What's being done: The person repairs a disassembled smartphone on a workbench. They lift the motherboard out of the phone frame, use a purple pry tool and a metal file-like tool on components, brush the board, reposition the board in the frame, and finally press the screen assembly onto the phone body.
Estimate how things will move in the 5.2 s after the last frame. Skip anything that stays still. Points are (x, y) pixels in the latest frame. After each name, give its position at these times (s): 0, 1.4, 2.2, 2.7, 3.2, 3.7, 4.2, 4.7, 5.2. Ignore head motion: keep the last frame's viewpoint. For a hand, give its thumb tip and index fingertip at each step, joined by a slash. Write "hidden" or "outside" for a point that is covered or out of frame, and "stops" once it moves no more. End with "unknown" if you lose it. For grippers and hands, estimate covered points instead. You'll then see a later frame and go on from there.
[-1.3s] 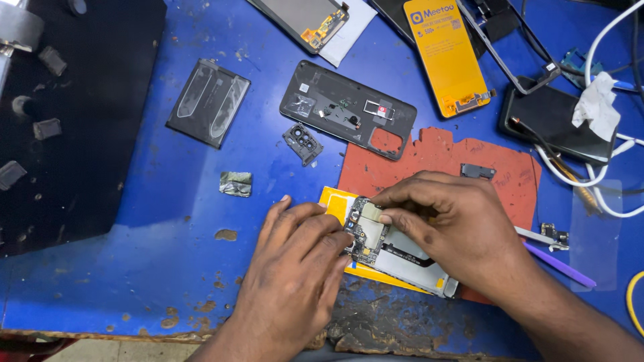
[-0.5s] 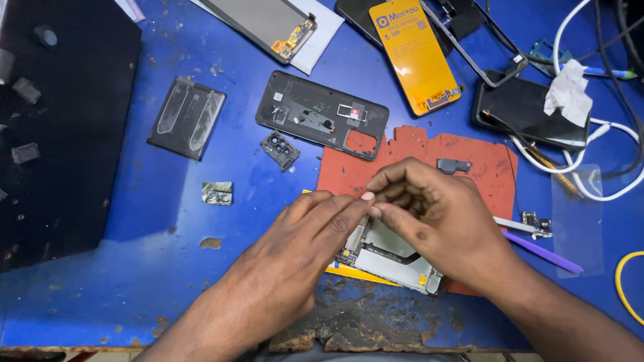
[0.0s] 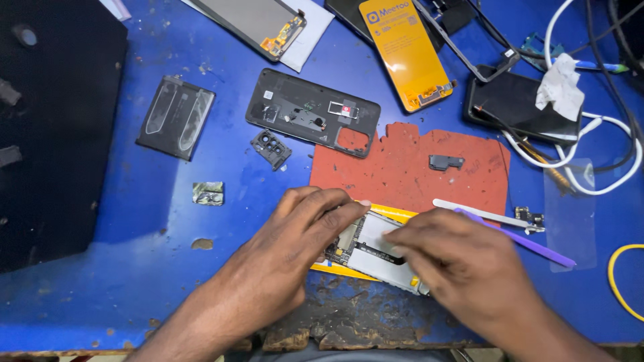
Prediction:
opened phone frame with motherboard: (374, 249) (385, 251) (385, 251) (384, 250) (376, 242) (381, 239) (358, 293) (352, 311) (344, 307)
metal tweezers: (483, 214) (444, 194) (419, 200) (434, 194) (417, 272) (411, 282) outside outside (397, 360)
left hand: (292, 267)/(360, 206) (292, 263)/(352, 209) (293, 262)/(352, 210) (311, 258)/(353, 194) (293, 238)/(316, 179) (323, 265)/(292, 199) (358, 283)/(359, 225) (352, 301)/(367, 242) (323, 263)/(364, 245)
right hand: (407, 253)/(396, 237) (411, 216)/(414, 200) (389, 227)/(393, 216) (408, 219)/(414, 205) (420, 285)/(418, 229) (391, 291)/(416, 224) (396, 287)/(401, 258) (391, 291)/(379, 263) (379, 288)/(389, 252)

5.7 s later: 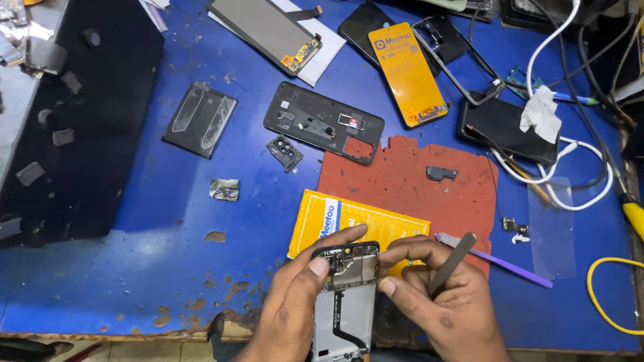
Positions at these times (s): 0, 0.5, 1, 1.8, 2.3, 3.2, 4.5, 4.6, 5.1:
opened phone frame with motherboard: (345, 304) (344, 306) (345, 304) (352, 305) (355, 300) (347, 311) (340, 314) stops
metal tweezers: (450, 266) (453, 259) (449, 250) (449, 257) (446, 256) (404, 314) (358, 346) (358, 347) (387, 343)
left hand: (320, 262)/(358, 234) (320, 255)/(362, 234) (317, 257)/(361, 235) (328, 268)/(368, 238) (363, 284)/(372, 239) (352, 277)/(367, 241) (318, 261)/(367, 249) (316, 265)/(368, 249) (324, 276)/(365, 245)
right hand: (388, 287)/(387, 264) (394, 281)/(389, 257) (398, 280)/(387, 259) (378, 274)/(394, 259) (380, 274)/(395, 260) (368, 290)/(376, 250) (369, 305)/(352, 276) (367, 308)/(351, 275) (362, 308)/(355, 277)

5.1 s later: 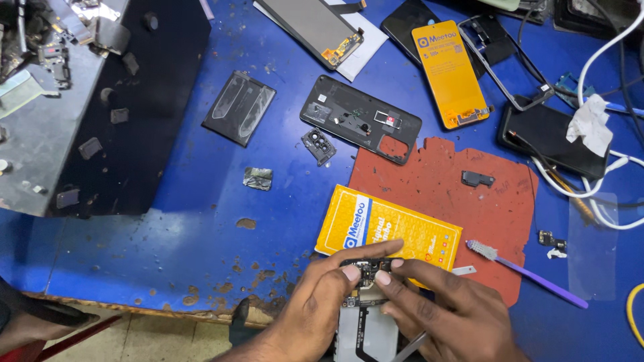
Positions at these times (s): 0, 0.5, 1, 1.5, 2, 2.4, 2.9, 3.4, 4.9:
opened phone frame with motherboard: (366, 317) (369, 328) (378, 313) (380, 310) (372, 314) (376, 319) (377, 321) (377, 317) (390, 300)
metal tweezers: (411, 348) (450, 264) (459, 246) (462, 249) (459, 252) (463, 262) (456, 260) (452, 255) (476, 242)
left hand: (351, 274)/(393, 247) (350, 283)/(389, 240) (363, 287)/(371, 287) (365, 280)/(358, 298) (360, 283)/(367, 286) (366, 291)/(372, 283) (384, 292)/(385, 281) (387, 287)/(385, 277) (357, 261)/(360, 263)
right hand: (385, 310)/(382, 278) (401, 295)/(405, 292) (415, 275)/(415, 275) (415, 276)/(416, 275) (414, 283)/(421, 296) (409, 287)/(424, 296) (409, 292)/(408, 286) (404, 283)/(409, 282) (421, 265)/(420, 261)

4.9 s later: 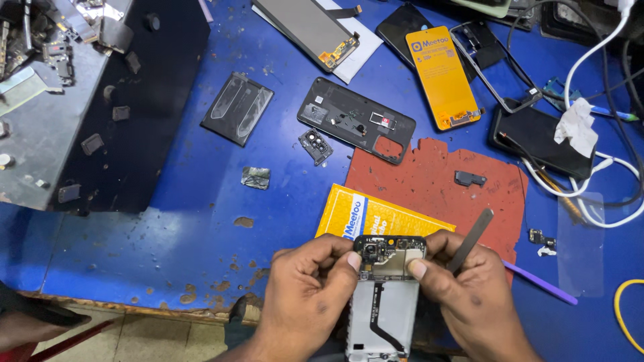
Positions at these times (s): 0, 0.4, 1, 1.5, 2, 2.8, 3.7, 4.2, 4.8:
opened phone frame with motherboard: (385, 300) (380, 297) (384, 301) (382, 301) (383, 302) (384, 303) (373, 271) (386, 254) (395, 250)
metal tweezers: (469, 241) (465, 247) (458, 259) (465, 273) (466, 278) (468, 276) (462, 272) (419, 276) (511, 280)
left hand: (352, 260)/(356, 262) (349, 255)/(351, 260) (363, 275)/(368, 256) (366, 278)/(371, 266) (366, 279)/(372, 268) (364, 274)/(370, 261) (344, 239)/(344, 234) (320, 242)/(321, 209) (353, 273)/(360, 227)
right hand: (416, 265)/(415, 261) (412, 270)/(410, 264) (405, 279)/(410, 274) (405, 285)/(413, 277) (407, 291)/(414, 278) (407, 289)/(416, 278) (401, 286)/(419, 234) (398, 296)/(415, 222) (495, 279)/(499, 252)

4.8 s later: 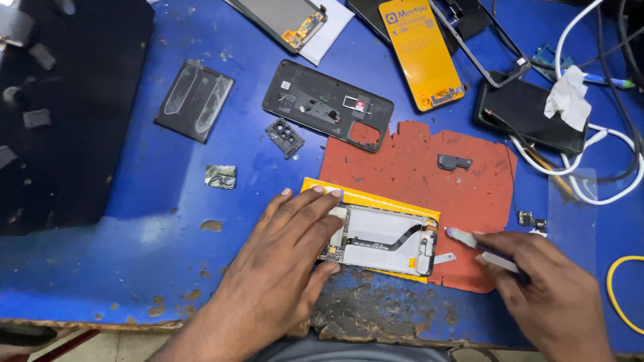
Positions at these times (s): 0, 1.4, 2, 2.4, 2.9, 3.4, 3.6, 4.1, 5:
metal tweezers: (501, 262) (369, 320) (356, 331) (368, 318) (368, 315) (368, 317) (380, 311) (375, 313) (427, 276)
left hand: (334, 268)/(339, 219) (333, 280)/(344, 240) (327, 285)/(342, 246) (319, 296)/(340, 258) (326, 288)/(342, 258) (336, 284)/(346, 254) (321, 285)/(342, 254) (329, 278)/(334, 236) (313, 262)/(327, 214)
right hand: (485, 262)/(489, 234) (381, 290)/(358, 259) (382, 309)/(361, 269) (393, 295)/(371, 261) (402, 298)/(370, 258) (401, 296)/(372, 261) (398, 288)/(375, 252) (395, 291)/(358, 255) (423, 289)/(411, 224)

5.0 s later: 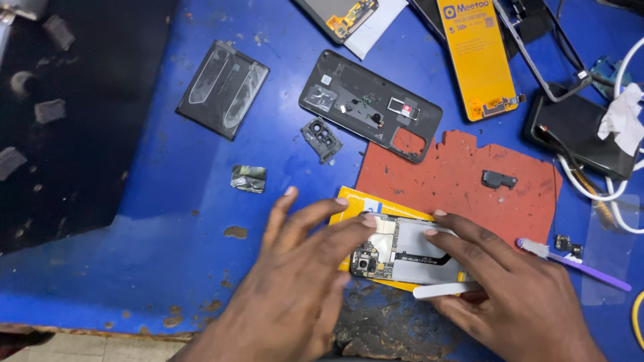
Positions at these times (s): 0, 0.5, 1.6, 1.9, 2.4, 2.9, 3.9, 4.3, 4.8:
metal tweezers: (448, 290) (415, 298) (473, 200) (489, 275) outside (470, 277) (455, 261) (507, 259) (545, 288)
purple toothbrush: (575, 264) (575, 264) (575, 264) (575, 264) (575, 264) (575, 264) (575, 264) (575, 264) (552, 255)
tiny phone camera module: hidden hidden (341, 151) (345, 267) (380, 324) (408, 305) (389, 296) (381, 304) (431, 300)
left hand: (340, 274)/(363, 228) (310, 227)/(325, 199) (335, 150)/(328, 142) (336, 268)/(333, 252) (376, 329)/(360, 299) (385, 318)/(390, 302) (387, 304)/(388, 288) (375, 309)/(382, 296) (424, 307)/(429, 289)
right hand: (441, 301)/(435, 235) (437, 276)/(402, 235) (471, 204)/(470, 188) (459, 261)/(463, 248) (398, 341)/(395, 319) (423, 301)/(411, 294) (407, 292)/(403, 300) (496, 274)/(491, 256) (547, 270)/(556, 249)

